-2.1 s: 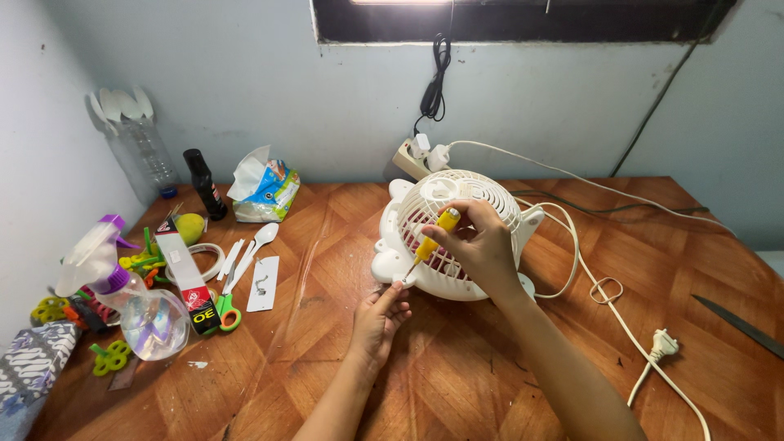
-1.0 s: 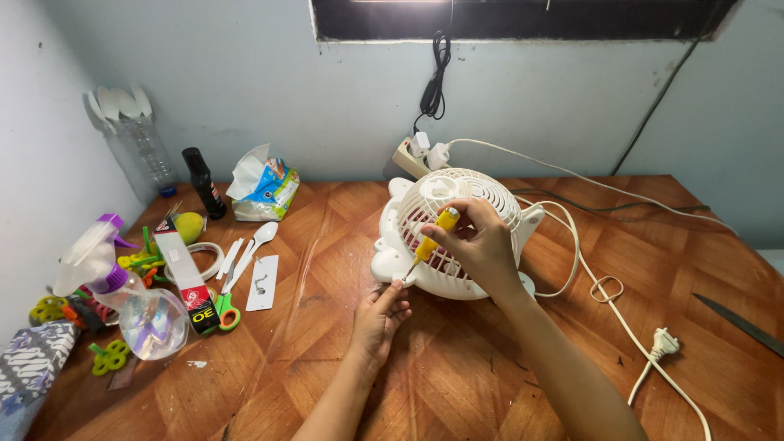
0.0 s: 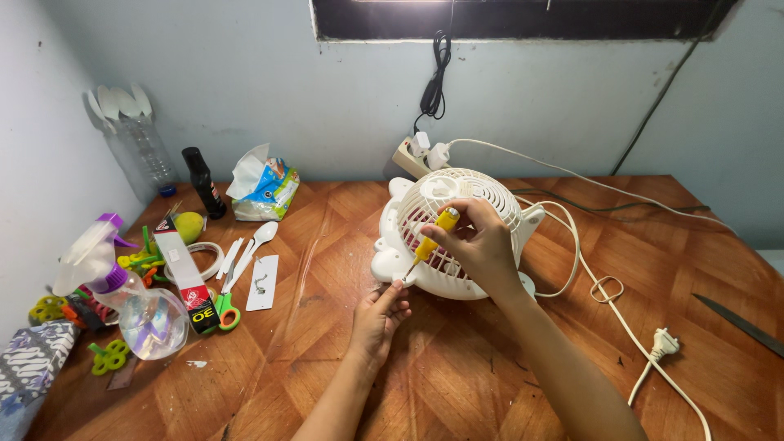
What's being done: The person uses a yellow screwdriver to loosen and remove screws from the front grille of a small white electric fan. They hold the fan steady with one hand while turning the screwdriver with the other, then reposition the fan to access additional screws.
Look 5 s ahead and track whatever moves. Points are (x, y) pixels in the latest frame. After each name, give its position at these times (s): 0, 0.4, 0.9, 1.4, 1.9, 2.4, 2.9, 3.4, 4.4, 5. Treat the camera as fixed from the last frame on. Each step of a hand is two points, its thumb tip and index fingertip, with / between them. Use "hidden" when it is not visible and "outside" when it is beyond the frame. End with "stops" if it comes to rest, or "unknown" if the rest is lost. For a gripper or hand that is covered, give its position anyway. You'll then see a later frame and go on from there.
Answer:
right hand: (426, 230)/(444, 210) (432, 231)/(448, 198) (433, 227)/(436, 202) (429, 231)/(453, 190) (432, 232)/(439, 198) (442, 234)/(438, 202) (434, 225)/(442, 195) (428, 228)/(452, 205) stops

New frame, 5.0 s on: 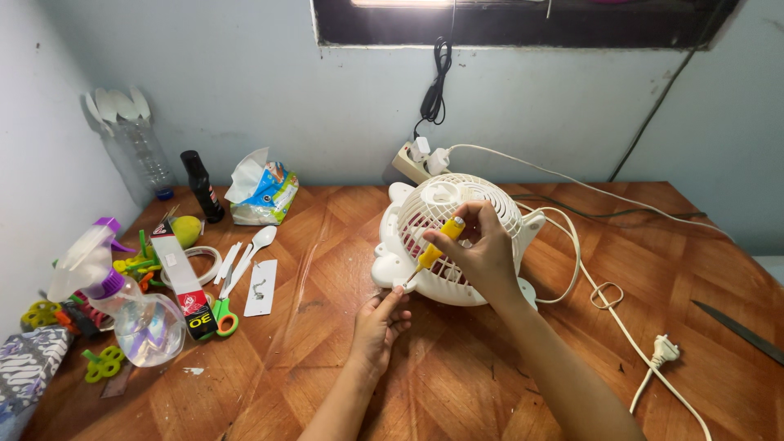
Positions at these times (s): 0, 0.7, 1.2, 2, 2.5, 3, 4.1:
yellow screwdriver: (439, 245) (433, 241) (437, 242) (431, 235) (454, 235) (417, 271) (415, 277)
right hand: (428, 235)/(457, 218) (436, 234)/(450, 205) (431, 234)/(438, 214) (438, 236)/(448, 202) (433, 232)/(435, 221) (405, 287)/(406, 267) (405, 285)/(406, 271)

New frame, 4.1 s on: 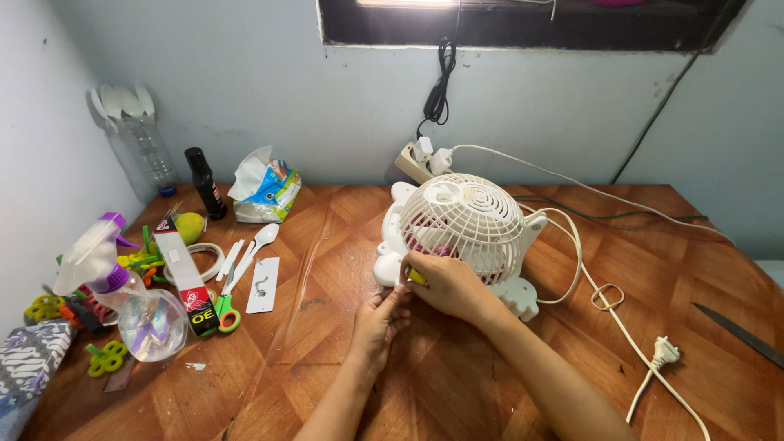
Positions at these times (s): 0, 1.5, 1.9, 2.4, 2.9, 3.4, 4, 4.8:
yellow screwdriver: (416, 276) (431, 255) (424, 261) (417, 269) (420, 266) (423, 265) (424, 264) (483, 223)
left hand: (398, 289)/(406, 291) (393, 288)/(374, 276) (400, 290)/(392, 276) (385, 291)/(379, 284) (267, 277)/(268, 273) (250, 286)/(256, 281) (254, 286)/(255, 283) (363, 273)/(359, 270)
right hand: (406, 284)/(408, 270) (408, 272)/(414, 256) (403, 280)/(408, 262) (395, 284)/(403, 266) (397, 279)/(403, 263) (400, 278)/(406, 263) (400, 278)/(407, 262) (456, 228)/(460, 223)

